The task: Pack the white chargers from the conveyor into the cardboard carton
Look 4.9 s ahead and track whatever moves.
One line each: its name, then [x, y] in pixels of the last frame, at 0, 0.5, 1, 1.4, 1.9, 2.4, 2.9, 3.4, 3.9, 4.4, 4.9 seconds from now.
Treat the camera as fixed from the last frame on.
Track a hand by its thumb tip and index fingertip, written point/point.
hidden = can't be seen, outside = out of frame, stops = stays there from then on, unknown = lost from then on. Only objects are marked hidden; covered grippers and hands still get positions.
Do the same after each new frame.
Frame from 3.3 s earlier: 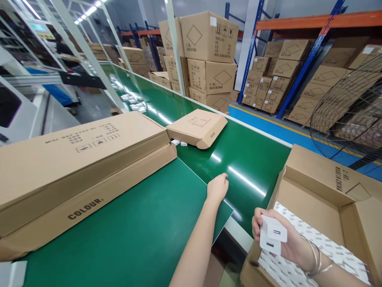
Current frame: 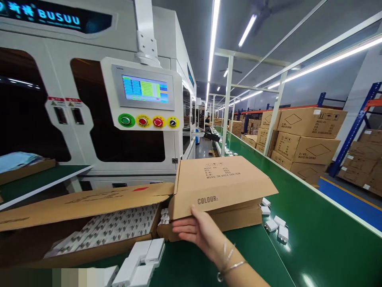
pair of white chargers: [282, 229] [288, 232] [291, 233] [292, 232] outside hidden hidden hidden hidden hidden hidden
pair of white chargers: [268, 218] [268, 218] [268, 218] [268, 218] [268, 218] [268, 218] [268, 218] [268, 218] [291, 269] [282, 254] outside
right hand: [190, 201]/[175, 220] [289, 230]/[289, 235] [293, 240]/[296, 237] [290, 241]/[288, 233] outside unknown

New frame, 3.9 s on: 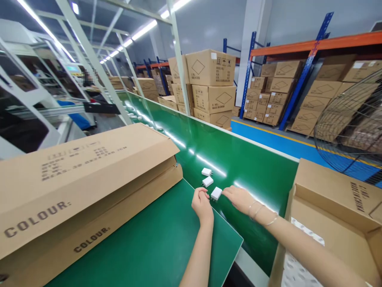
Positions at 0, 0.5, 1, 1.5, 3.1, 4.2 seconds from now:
pair of white chargers: [213, 188] [209, 182] [232, 189] [304, 262] hidden hidden
white charger: [207, 171] [207, 171] [207, 171] [207, 171] [207, 171] [274, 247]
right hand: [232, 199]/[224, 196] [209, 182]/[207, 183] [229, 188]/[228, 186] [297, 249]/[282, 244] [325, 223]/[318, 226] [282, 262]/[264, 233]

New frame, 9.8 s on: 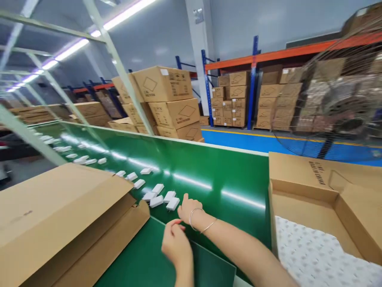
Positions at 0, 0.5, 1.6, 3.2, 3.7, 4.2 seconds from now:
pair of white chargers: [171, 200] [173, 193] [266, 244] [362, 250] hidden hidden
left hand: [177, 226]/[183, 221] [175, 220]/[177, 216] [186, 220]/[192, 217] [186, 224]/[192, 221] [186, 224]/[192, 220] [161, 235]/[165, 227]
right hand: [184, 206]/[188, 198] [180, 202]/[182, 190] [261, 244]/[250, 231] [349, 247]/[356, 247] [327, 224]/[339, 241] [204, 214]/[202, 206]

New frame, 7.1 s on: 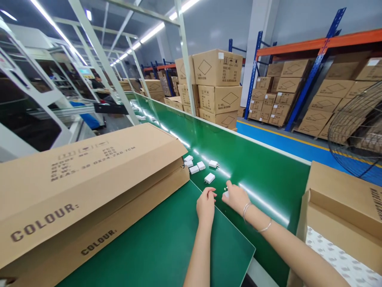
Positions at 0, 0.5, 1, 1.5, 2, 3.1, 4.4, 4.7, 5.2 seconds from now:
stack of three white chargers: [226, 194] [229, 189] [212, 181] [227, 199] [233, 202] [327, 271] hidden hidden hidden
stack of three white chargers: [201, 166] [201, 166] [201, 166] [201, 166] [201, 166] [201, 166] [201, 166] [201, 166] [235, 190]
left hand: [210, 192]/[216, 192] [211, 193]/[217, 192] [208, 190]/[214, 190] [209, 190]/[215, 190] [225, 202]/[227, 201] [220, 198]/[224, 197] [213, 196]/[218, 194] [211, 195]/[216, 194] [212, 193]/[218, 192]
right hand: [226, 196]/[228, 189] [229, 193]/[227, 179] [211, 181]/[209, 183] [225, 199]/[226, 193] [235, 213]/[233, 197] [299, 224]/[296, 244] [308, 211]/[309, 223] [263, 196]/[261, 193] [234, 187]/[238, 182]

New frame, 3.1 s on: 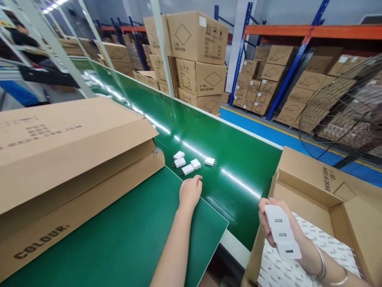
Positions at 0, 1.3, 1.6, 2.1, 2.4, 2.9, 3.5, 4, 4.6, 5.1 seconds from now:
stack of three white chargers: [196, 164] [196, 164] [196, 164] [213, 171] [211, 172] [224, 192] [232, 201] hidden outside outside
pair of white chargers: [180, 159] [180, 159] [180, 159] [180, 159] [180, 159] [180, 159] [180, 159] [215, 180] [222, 179] [230, 180]
left hand: [199, 180]/[203, 179] [191, 179]/[197, 177] [188, 179]/[194, 177] [190, 176]/[196, 176] [192, 177]/[199, 176] [205, 187]/[207, 183] [215, 196]/[219, 191] [207, 186]/[205, 179] [205, 180]/[202, 173] [215, 179]/[212, 173]
right hand: [267, 198]/[262, 214] [277, 187]/[277, 197] [240, 177]/[239, 174] [214, 170]/[218, 165] [212, 174]/[214, 171] [224, 192]/[221, 183] [218, 204]/[218, 191] [289, 205]/[273, 205] [317, 219]/[301, 223] [319, 208]/[302, 207]

